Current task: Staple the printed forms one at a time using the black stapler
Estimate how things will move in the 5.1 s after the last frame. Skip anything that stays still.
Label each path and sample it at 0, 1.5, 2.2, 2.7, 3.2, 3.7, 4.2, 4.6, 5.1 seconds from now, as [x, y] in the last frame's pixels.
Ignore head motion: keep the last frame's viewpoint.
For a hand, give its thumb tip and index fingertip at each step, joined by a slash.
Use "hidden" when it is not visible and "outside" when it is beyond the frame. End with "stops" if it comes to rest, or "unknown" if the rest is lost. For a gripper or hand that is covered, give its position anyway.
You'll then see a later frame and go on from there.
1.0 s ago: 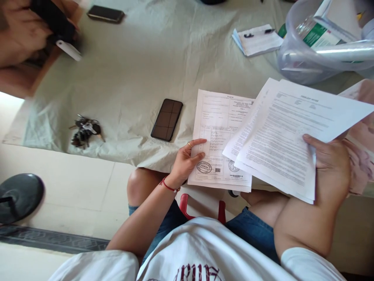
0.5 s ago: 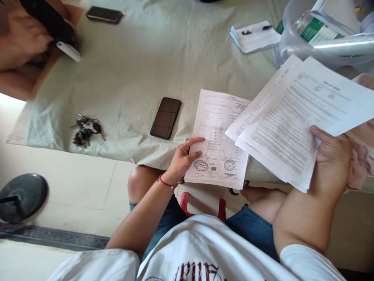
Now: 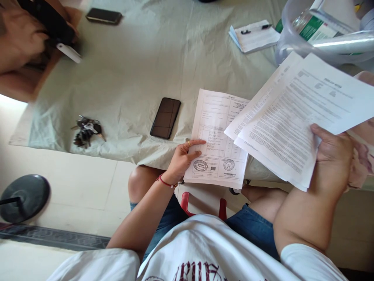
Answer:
stack of printed text forms: [295, 119] [251, 141] [243, 138] [248, 138] [281, 129] [281, 130] [262, 137] [247, 141] [241, 139]
left hand: [205, 152]/[205, 143] [203, 140]/[208, 147] [208, 144]/[200, 131] [203, 144]/[206, 148] [197, 146]/[203, 150] [195, 146]/[202, 150] [197, 143]/[201, 142] [200, 142]/[200, 133] [197, 142]/[199, 134]
right hand: [305, 128]/[322, 113] [262, 132]/[263, 122] [258, 132]/[258, 124] [265, 133]/[265, 128] [293, 130]/[298, 118] [292, 132]/[297, 119] [277, 132]/[277, 124] [262, 132]/[261, 128] [258, 130]/[259, 126]

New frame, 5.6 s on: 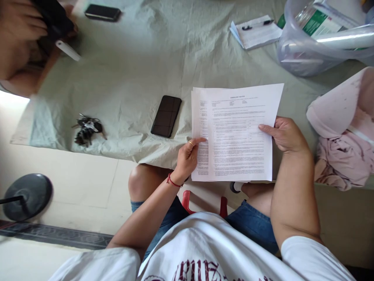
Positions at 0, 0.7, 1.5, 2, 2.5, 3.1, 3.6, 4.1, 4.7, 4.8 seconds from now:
stack of printed text forms: [240, 134] [281, 123] [288, 113] [292, 113] [241, 134] [231, 135] [227, 135] stops
left hand: [199, 142]/[204, 140] [198, 148]/[203, 141] [201, 148]/[200, 135] [201, 149]/[198, 134] [201, 148]/[199, 133] [198, 144]/[204, 141] [203, 144]/[196, 130] [203, 145]/[192, 126] [203, 144]/[196, 132] [202, 143]/[196, 132]
right hand: [257, 126]/[256, 122] [299, 115]/[301, 114] [307, 115]/[308, 114] [308, 114]/[307, 115] [260, 119]/[258, 117] [252, 122]/[249, 126] [248, 124]/[256, 137] [246, 125]/[253, 137] [253, 124]/[254, 125] [252, 125]/[255, 121]

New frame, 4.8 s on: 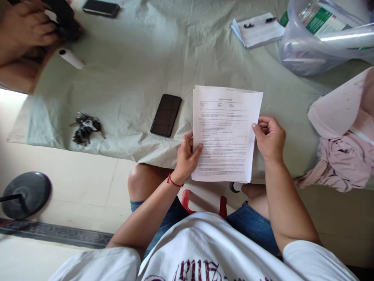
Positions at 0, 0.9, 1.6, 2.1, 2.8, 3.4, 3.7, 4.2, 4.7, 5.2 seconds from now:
stack of printed text forms: [226, 135] [230, 116] [255, 124] [254, 132] [236, 129] [237, 162] [237, 172] [317, 116] [280, 126] [245, 180]
left hand: [202, 143]/[196, 132] [205, 141]/[204, 133] [214, 143]/[214, 126] [222, 150]/[222, 135] [216, 144]/[220, 140] [210, 147]/[218, 152] [211, 156]/[221, 164] [245, 144]/[237, 132] [234, 142]/[230, 140] [216, 151]/[218, 154]
right hand: [253, 125]/[256, 121] [244, 141]/[240, 127] [262, 153]/[269, 122] [254, 147]/[259, 131] [269, 152]/[257, 150] [267, 178]/[254, 174] [267, 187]/[259, 183] unknown

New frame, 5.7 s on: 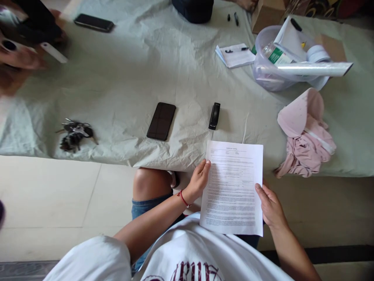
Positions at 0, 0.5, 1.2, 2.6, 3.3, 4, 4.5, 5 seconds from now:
stack of printed text forms: [233, 187] [234, 180] [235, 179] [230, 172] [226, 160] [226, 158] [222, 158] [220, 157]
left hand: [214, 160]/[216, 165] [212, 155]/[212, 160] [209, 153]/[209, 161] [209, 148]/[207, 155] [203, 139]/[199, 136] [207, 136]/[205, 134] [205, 135]/[206, 135] [207, 136]/[203, 134]
right hand: [255, 183]/[246, 181] [255, 183]/[248, 178] [256, 183]/[249, 182] [252, 154]/[252, 158] unknown

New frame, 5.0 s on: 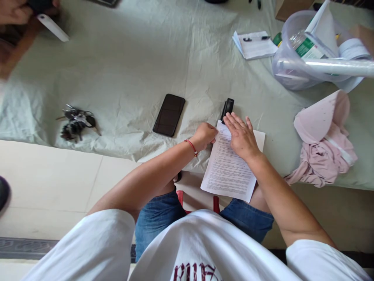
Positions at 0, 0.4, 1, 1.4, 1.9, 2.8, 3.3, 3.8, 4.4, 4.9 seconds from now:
stack of printed text forms: [232, 161] [231, 160] [232, 157] [232, 156] [232, 159] [240, 132] [239, 134] [249, 132] [261, 129] [257, 133]
left hand: [219, 135]/[216, 134] [219, 134]/[216, 133] [220, 133]/[215, 133] [216, 133]/[216, 135] [214, 142]/[216, 146] [220, 141]/[215, 151] [218, 138]/[212, 141] [213, 136]/[205, 147] [212, 137]/[202, 146] [212, 137]/[206, 144]
right hand: [235, 131]/[220, 117] [233, 132]/[220, 117] [231, 132]/[219, 118] [235, 130]/[221, 116] [259, 144]/[261, 137] [267, 127]/[266, 130] [255, 132]/[256, 128] [265, 131]/[266, 128] [273, 130]/[276, 127] [270, 131]/[272, 127]

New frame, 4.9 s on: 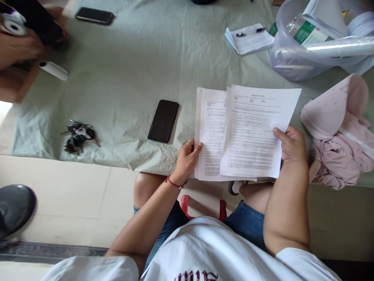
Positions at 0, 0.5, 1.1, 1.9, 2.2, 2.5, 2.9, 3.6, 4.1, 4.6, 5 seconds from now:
stack of printed text forms: [257, 132] [255, 133] [246, 139] [241, 134] [245, 136] [262, 128] [276, 119] [281, 114] stops
left hand: [205, 141]/[201, 148] [207, 143]/[202, 143] [202, 140]/[199, 148] [206, 145]/[198, 150] [204, 142]/[197, 150] [203, 142]/[197, 149] [201, 142]/[195, 148] [200, 145]/[203, 148] [200, 147]/[206, 147] [209, 151]/[208, 148] [208, 151]/[209, 147]
right hand: [271, 130]/[274, 124] [269, 129]/[272, 124] [261, 133]/[266, 129] [260, 128]/[264, 123] [259, 132]/[264, 126] [274, 130]/[280, 123] [287, 128]/[293, 123] [292, 127]/[298, 122] stops

